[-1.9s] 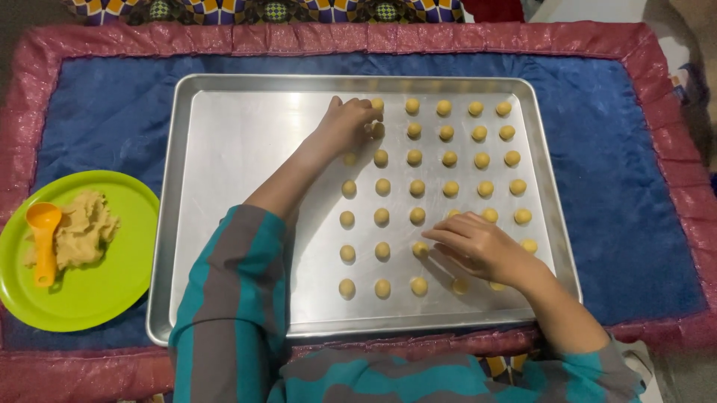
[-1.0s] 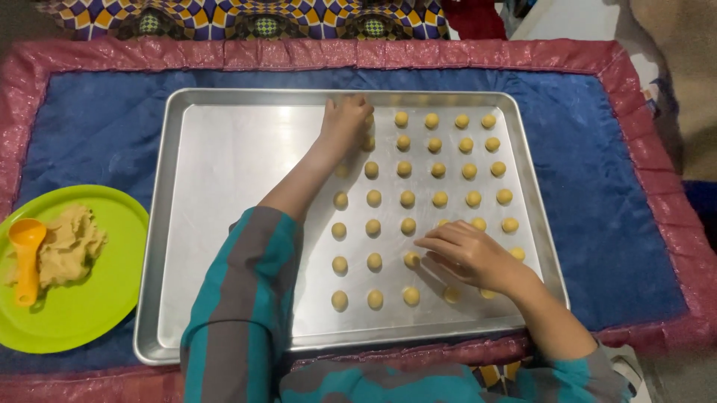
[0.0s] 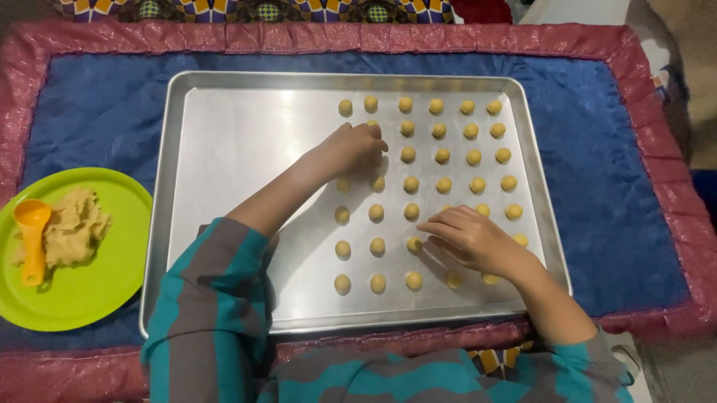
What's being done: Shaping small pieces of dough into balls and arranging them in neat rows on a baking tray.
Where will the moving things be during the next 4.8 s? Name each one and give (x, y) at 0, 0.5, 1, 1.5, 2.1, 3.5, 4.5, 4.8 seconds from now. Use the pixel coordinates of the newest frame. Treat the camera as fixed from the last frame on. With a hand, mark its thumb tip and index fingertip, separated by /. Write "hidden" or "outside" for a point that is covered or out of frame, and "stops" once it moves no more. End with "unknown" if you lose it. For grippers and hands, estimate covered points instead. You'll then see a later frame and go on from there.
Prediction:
left hand: (375, 160)/(382, 154) (368, 155)/(378, 149) (359, 160)/(378, 139) (373, 136)/(369, 108) (358, 104)/(358, 111) (298, 191)/(327, 180) (317, 196)/(334, 185) (357, 201)/(375, 185)
right hand: (432, 236)/(423, 230) (433, 237)/(425, 229) (434, 231)/(425, 224) (438, 215)/(431, 184) (383, 97)/(386, 109) (391, 176)/(382, 162) (425, 188)/(414, 172) (413, 202)/(407, 188)

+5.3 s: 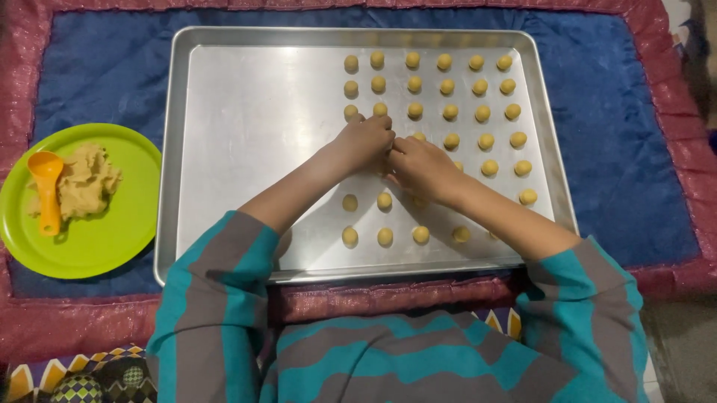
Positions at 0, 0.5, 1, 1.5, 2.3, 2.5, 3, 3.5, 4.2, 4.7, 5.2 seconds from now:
small dough ball: (351, 64) (351, 64) (351, 64) (351, 64) (351, 64) (351, 64) (341, 47) (335, 43) (334, 34) (336, 40) (336, 40)
small dough ball: (351, 88) (351, 88) (351, 88) (351, 88) (351, 88) (351, 88) (351, 88) (351, 88) (351, 88) (344, 75) (341, 70)
left hand: (385, 160)/(389, 142) (368, 204)/(386, 183) (376, 202)/(387, 184) (371, 233)/(382, 218) (322, 137)/(327, 116) (331, 76)/(328, 58) (349, 61)/(345, 53) (351, 66)/(345, 37) (341, 52)/(339, 40) (350, 88)/(344, 73) (347, 86)/(345, 66)
right hand: (391, 175)/(394, 163) (439, 185)/(436, 170) (423, 204)/(423, 190) (421, 233)/(424, 222) (435, 202)/(424, 182) (407, 213)/(392, 187) (382, 223)/(367, 199) (383, 222)/(367, 199) (384, 226)/(367, 203) (382, 228)/(368, 211) (384, 229)/(368, 212)

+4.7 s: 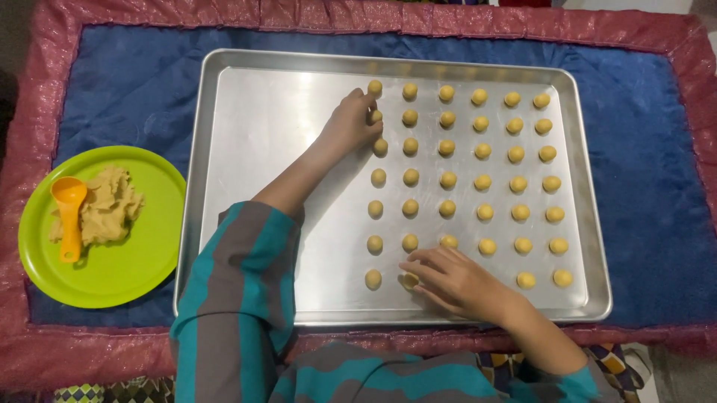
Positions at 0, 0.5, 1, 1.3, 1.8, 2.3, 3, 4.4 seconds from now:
left hand: (379, 127)/(373, 112) (377, 126)/(375, 106) (380, 160)/(383, 142) (378, 159)/(377, 143) (369, 161)/(375, 126) (356, 179)/(363, 134) (376, 143)/(372, 106) (377, 106)/(374, 102)
right hand: (415, 285)/(400, 266) (416, 285)/(400, 267) (417, 286)/(402, 269) (417, 287)/(403, 271) (429, 272)/(416, 255) (428, 176)/(419, 151) (407, 92)/(401, 105) (399, 106)/(393, 116)

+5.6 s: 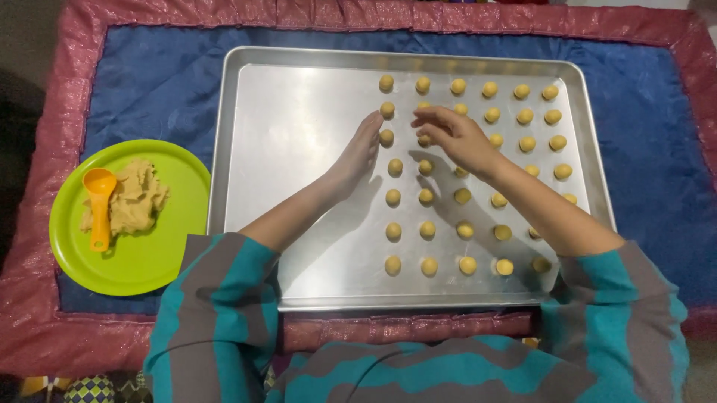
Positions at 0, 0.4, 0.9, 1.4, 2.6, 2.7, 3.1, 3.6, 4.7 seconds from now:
small dough ball: (392, 197) (392, 197) (392, 197) (392, 197) (395, 186) stops
small dough ball: (393, 231) (393, 231) (393, 231) (393, 231) (393, 231) (393, 231) (401, 218) (399, 210) (390, 210)
small dough ball: (392, 265) (392, 265) (392, 265) (392, 265) (392, 265) (392, 265) (392, 265) (392, 265) (401, 246)
left hand: (381, 111)/(382, 112) (354, 121)/(358, 122) (358, 135)/(365, 135) (380, 168)/(378, 148) (379, 181)/(389, 161) (375, 185)/(394, 163) (387, 193)/(402, 167) (377, 184)/(394, 155) (369, 174)/(388, 142)
right hand: (423, 128)/(413, 111) (404, 179)/(404, 155) (397, 175)/(399, 159) (412, 189)/(412, 168) (408, 197)/(407, 180) (407, 210)/(404, 184) (405, 222)/(404, 203) (401, 216)/(407, 200) (401, 250)/(401, 235)

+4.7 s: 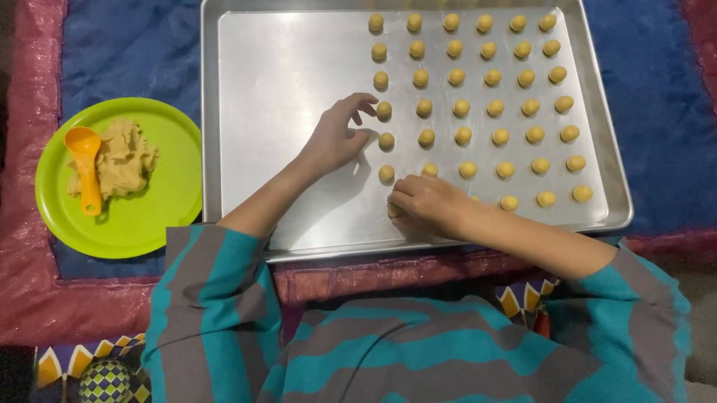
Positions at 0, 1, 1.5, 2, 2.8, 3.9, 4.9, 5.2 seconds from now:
metal baking tray: (404, 118) (404, 118) (404, 118) (404, 118) (404, 118) (461, 118) (549, 133) (562, 124)
small dough ball: (429, 170) (429, 170) (424, 175) (631, 86) stops
small dough ball: (429, 215) (429, 215) (429, 215) (447, 210) (677, 84) stops
left hand: (358, 137)/(376, 101) (351, 120)/(347, 110) (383, 195)/(374, 178) (380, 163)/(374, 148) (258, 93)/(242, 62) (339, 50)/(326, 58) (429, 147)/(421, 146) (449, 148)/(438, 151)
right hand: (397, 215)/(395, 200) (517, 126)/(509, 91) (431, 184)/(418, 175) (443, 213)/(432, 209) (446, 243)/(447, 240) (628, 147)/(644, 105) (671, 123)/(677, 107) (690, 111)/(699, 87)

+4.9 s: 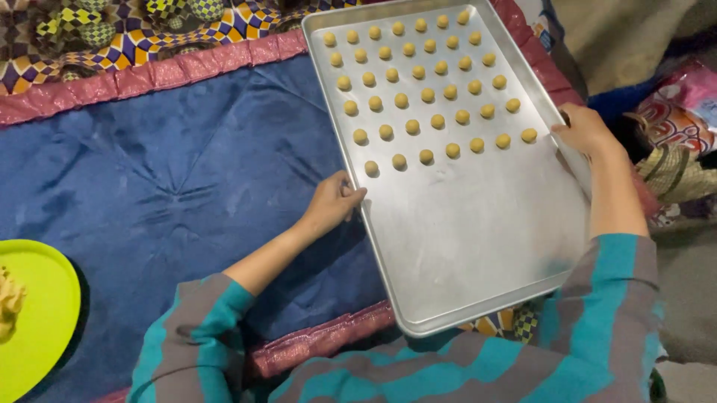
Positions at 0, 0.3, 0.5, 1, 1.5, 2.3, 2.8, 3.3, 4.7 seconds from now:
metal baking tray: (462, 159) (472, 149) (483, 136) (512, 128) stops
green plate with dough: (20, 319) (20, 319) (20, 319) (20, 319) (14, 300) (304, 216) (343, 212) stops
orange measuring spoon: outside outside outside outside outside outside outside outside (316, 164)
left hand: (362, 192)/(355, 193) (380, 189)/(372, 194) (365, 181)/(366, 188) (81, 305)/(85, 295) outside (235, 255)/(221, 232) (184, 125)/(178, 105) (310, 185)/(297, 181) (301, 174)/(306, 169)
right hand: (557, 131)/(557, 118) (567, 120)/(568, 100) (534, 103)/(557, 68) (212, 213)/(195, 200) (120, 225)/(115, 200) (372, 243)/(369, 211) (470, 127)/(472, 85) (366, 200)/(349, 166) (348, 163)/(351, 163)

